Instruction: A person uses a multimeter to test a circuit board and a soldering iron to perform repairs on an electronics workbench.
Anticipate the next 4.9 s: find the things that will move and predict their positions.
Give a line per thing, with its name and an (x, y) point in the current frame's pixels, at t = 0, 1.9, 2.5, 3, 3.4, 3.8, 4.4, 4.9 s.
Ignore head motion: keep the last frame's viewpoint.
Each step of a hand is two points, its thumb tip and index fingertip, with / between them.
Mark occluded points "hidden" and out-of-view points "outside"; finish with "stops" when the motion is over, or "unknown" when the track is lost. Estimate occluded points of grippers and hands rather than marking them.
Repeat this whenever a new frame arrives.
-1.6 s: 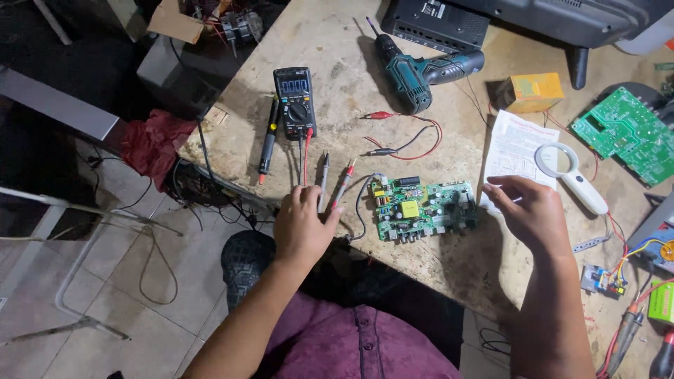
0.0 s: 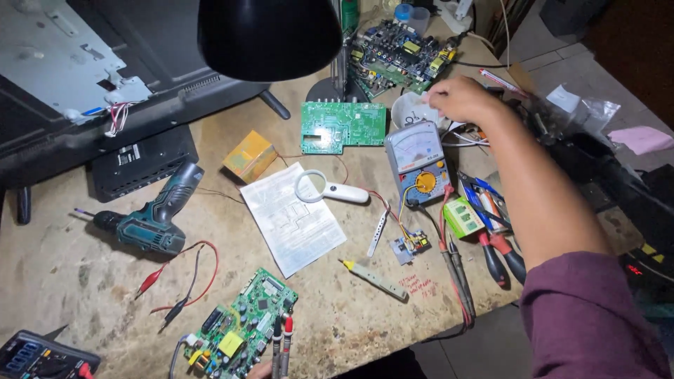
grey multimeter probe with red tip: hidden (281, 326) (282, 360) outside outside outside outside (223, 285)
grey multimeter probe with black tip: hidden (268, 326) (260, 365) outside outside outside outside outside
right hand: (429, 96)/(428, 102) (421, 100)/(419, 100) (298, 313)/(283, 295) (286, 344)/(263, 328) (282, 359)/(263, 335) (279, 371)/(254, 330) outside (218, 295)/(212, 276)

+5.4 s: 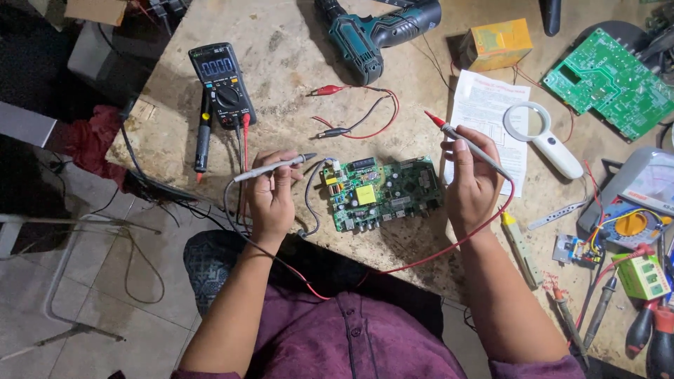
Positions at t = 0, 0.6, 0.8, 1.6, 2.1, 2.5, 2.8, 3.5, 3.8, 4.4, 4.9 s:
grey multimeter probe with red tip: (471, 145) (448, 176) (433, 189) (427, 186) (428, 186) (427, 186) (424, 185) (411, 182) stops
grey multimeter probe with black tip: (274, 166) (303, 166) (294, 170) (303, 163) (314, 170) (315, 170) (316, 171) (316, 171) (315, 169) (313, 166) (312, 165)
left hand: (283, 163)/(293, 155) (322, 168)/(326, 166) (310, 169)/(316, 168) (319, 161)/(320, 162) (330, 168)/(329, 167) (331, 168)/(330, 167) (332, 169)/(330, 167) (333, 169)/(332, 168) (332, 168)/(330, 169) stops
right hand: (458, 141)/(457, 130) (426, 169)/(419, 170) (414, 182)/(412, 184) (411, 179)/(408, 180) (412, 179)/(408, 178) (412, 178)/(409, 179) (410, 179)/(408, 179) (392, 178)/(394, 177) stops

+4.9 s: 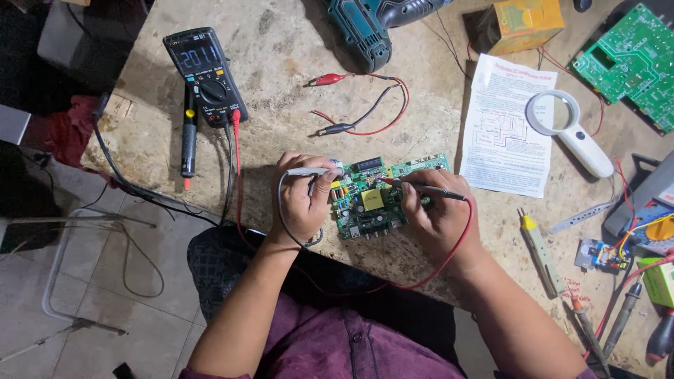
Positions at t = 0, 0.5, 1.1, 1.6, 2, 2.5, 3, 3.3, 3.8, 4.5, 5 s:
grey multimeter probe with red tip: (423, 188) (412, 198) (403, 202) (396, 208) (394, 206) (395, 207) (395, 205) (399, 205) (412, 199) stops
right hand: (405, 185)/(402, 179) (392, 196)/(390, 189) (383, 198)/(383, 189) (379, 206)/(377, 194) (378, 205)/(376, 194) (380, 203)/(377, 194) (380, 203)/(377, 194) (383, 202)/(382, 193) (396, 195)/(396, 189) stops

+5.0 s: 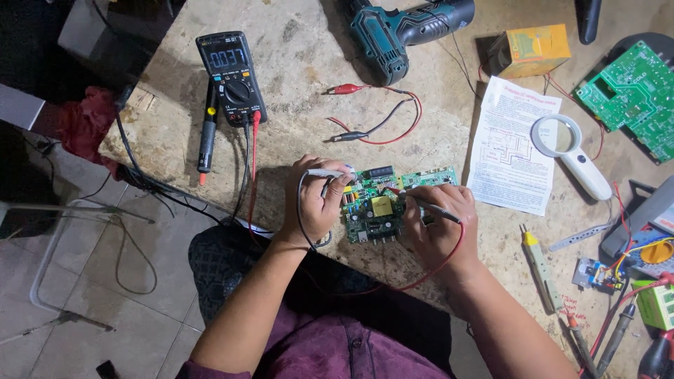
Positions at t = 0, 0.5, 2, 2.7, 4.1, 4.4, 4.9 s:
grey multimeter probe with red tip: (424, 204) (424, 205) (424, 203) (424, 204) (409, 210) stops
right hand: (409, 201)/(409, 196) (407, 201)/(408, 195) (408, 200)/(407, 195) (407, 200)/(406, 195) (391, 206)/(390, 197) stops

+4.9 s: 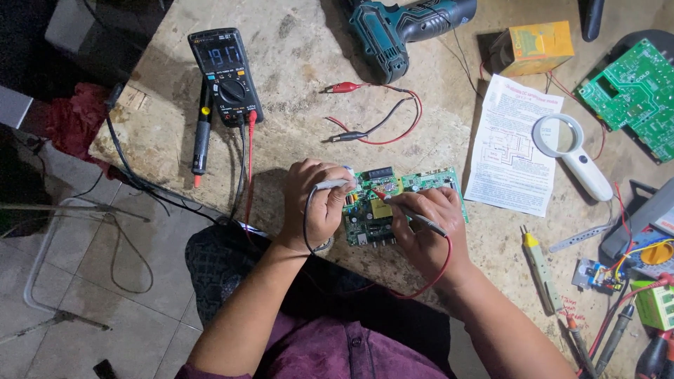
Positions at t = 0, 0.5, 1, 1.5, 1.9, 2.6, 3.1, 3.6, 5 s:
grey multimeter probe with red tip: (410, 213) (423, 212) (471, 191) (441, 197) (435, 196) (432, 195) (435, 197) (432, 199) (431, 187)
right hand: (391, 209)/(391, 199) (405, 204)/(402, 197) (459, 190)/(450, 182) (422, 192)/(417, 197) (416, 190)/(412, 195) (413, 190)/(409, 193) (416, 191)/(412, 194) (412, 191)/(409, 195) (411, 184)/(409, 188)

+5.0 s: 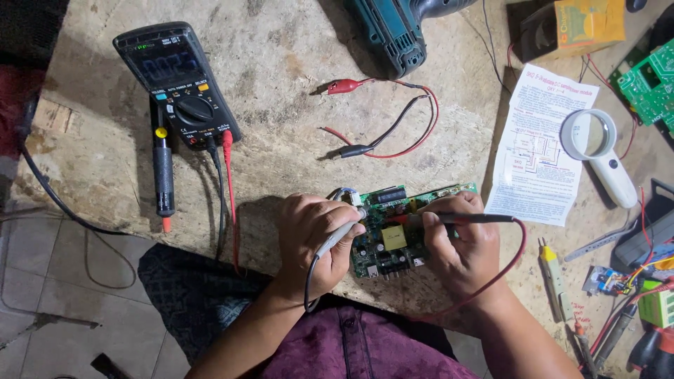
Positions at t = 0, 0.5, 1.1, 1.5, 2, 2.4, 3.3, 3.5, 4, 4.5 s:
grey multimeter probe with red tip: (453, 218) (450, 216) (447, 216) (573, 218) (616, 189) (593, 178) (586, 183) (583, 180) (577, 182) (576, 183)
grey multimeter probe with black tip: (339, 234) (338, 234) (338, 234) (333, 234) (335, 229) (337, 231) (329, 217) stops
left hand: (363, 229)/(359, 219) (363, 230)/(360, 219) (362, 230)/(359, 220) (354, 235)/(358, 222) (361, 232)/(358, 218) (363, 233)/(360, 224) (352, 217)/(350, 214) (356, 221)/(354, 219) stops
right hand: (429, 215)/(424, 215) (428, 213)/(425, 216) (427, 214)/(422, 215) (563, 210)/(547, 198) (612, 181)/(608, 169) (589, 168)/(585, 157) (581, 172)/(573, 153) (578, 170)/(570, 151) (572, 172)/(562, 153) (571, 172)/(560, 154)

